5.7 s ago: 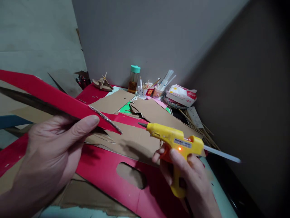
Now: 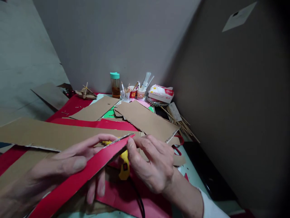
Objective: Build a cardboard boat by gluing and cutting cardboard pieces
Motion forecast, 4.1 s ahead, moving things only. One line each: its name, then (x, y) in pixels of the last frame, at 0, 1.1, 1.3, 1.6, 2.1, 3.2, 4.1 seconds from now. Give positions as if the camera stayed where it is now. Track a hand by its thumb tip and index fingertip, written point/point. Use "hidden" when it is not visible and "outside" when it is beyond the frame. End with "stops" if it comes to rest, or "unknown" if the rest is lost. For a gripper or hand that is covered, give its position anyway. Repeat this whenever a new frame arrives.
red and brown cardboard boat hull: (75, 183) (113, 164) (112, 167) (108, 175) (111, 188) (122, 202) (119, 200)
left hand: (88, 151)/(116, 138) (115, 136)/(124, 113) (117, 139)/(125, 112) (114, 146)/(123, 115) (120, 149)/(124, 122) (123, 160)/(123, 144) (120, 153)/(120, 142)
right hand: (134, 149)/(125, 146) (126, 154)/(127, 167) (127, 152)/(128, 171) (120, 154)/(126, 174) (120, 158)/(134, 182) (123, 164)/(148, 188) (122, 157)/(131, 175)

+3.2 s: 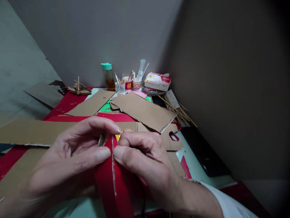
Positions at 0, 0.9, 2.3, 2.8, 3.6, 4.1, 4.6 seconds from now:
red and brown cardboard boat hull: (112, 185) (112, 183) (111, 184) (113, 182) (112, 169) (107, 170) (100, 175)
left hand: (113, 148)/(114, 132) (111, 141)/(111, 131) (108, 142)/(111, 132) (108, 140)/(109, 124) (109, 127)/(113, 113) (106, 132)/(117, 119) unknown
right hand: (114, 151)/(139, 171) (113, 145)/(123, 161) (109, 146)/(116, 161) (110, 144)/(119, 159) (114, 133)/(119, 148) (111, 139)/(117, 154) (104, 151)/(114, 174)

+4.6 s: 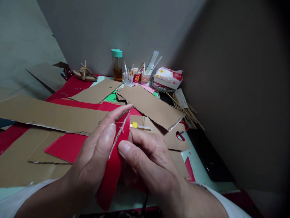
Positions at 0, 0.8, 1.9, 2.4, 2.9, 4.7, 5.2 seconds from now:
red and brown cardboard boat hull: (112, 167) (115, 164) (112, 170) (105, 177) (88, 197) outside (89, 207)
right hand: (117, 140)/(126, 167) (122, 136)/(132, 163) (130, 130)/(132, 135) (119, 133)/(121, 138) (107, 153)/(108, 163) unknown

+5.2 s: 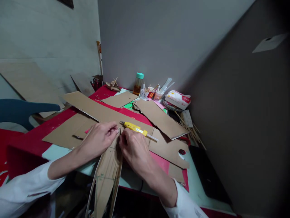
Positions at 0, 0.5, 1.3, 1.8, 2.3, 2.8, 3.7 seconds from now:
red and brown cardboard boat hull: (107, 173) (113, 162) (118, 156) (118, 159) (113, 148) (120, 153) (116, 139)
left hand: (118, 129)/(116, 135) (119, 119)/(119, 123) (121, 119)/(133, 114) (116, 121)/(122, 121) (107, 119)/(106, 121) (117, 109)/(124, 110) (118, 124)/(124, 114)
right hand: (124, 138)/(121, 142) (126, 130)/(122, 136) (125, 127)/(126, 144) (119, 130)/(120, 147) (117, 147)/(107, 142) (124, 131)/(116, 139) (124, 138)/(122, 126)

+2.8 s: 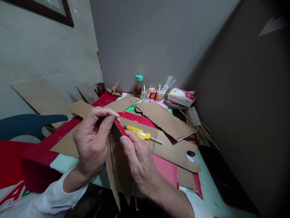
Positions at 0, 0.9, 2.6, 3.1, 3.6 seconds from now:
red and brown cardboard boat hull: (118, 160) (113, 146) (113, 167) (110, 155) (97, 145)
left hand: (112, 115)/(118, 115) (115, 130)/(120, 119) unknown
right hand: (122, 137)/(115, 146) (120, 144)/(117, 133) (136, 159)/(118, 172) (116, 171)/(106, 135) (133, 147)/(144, 147)

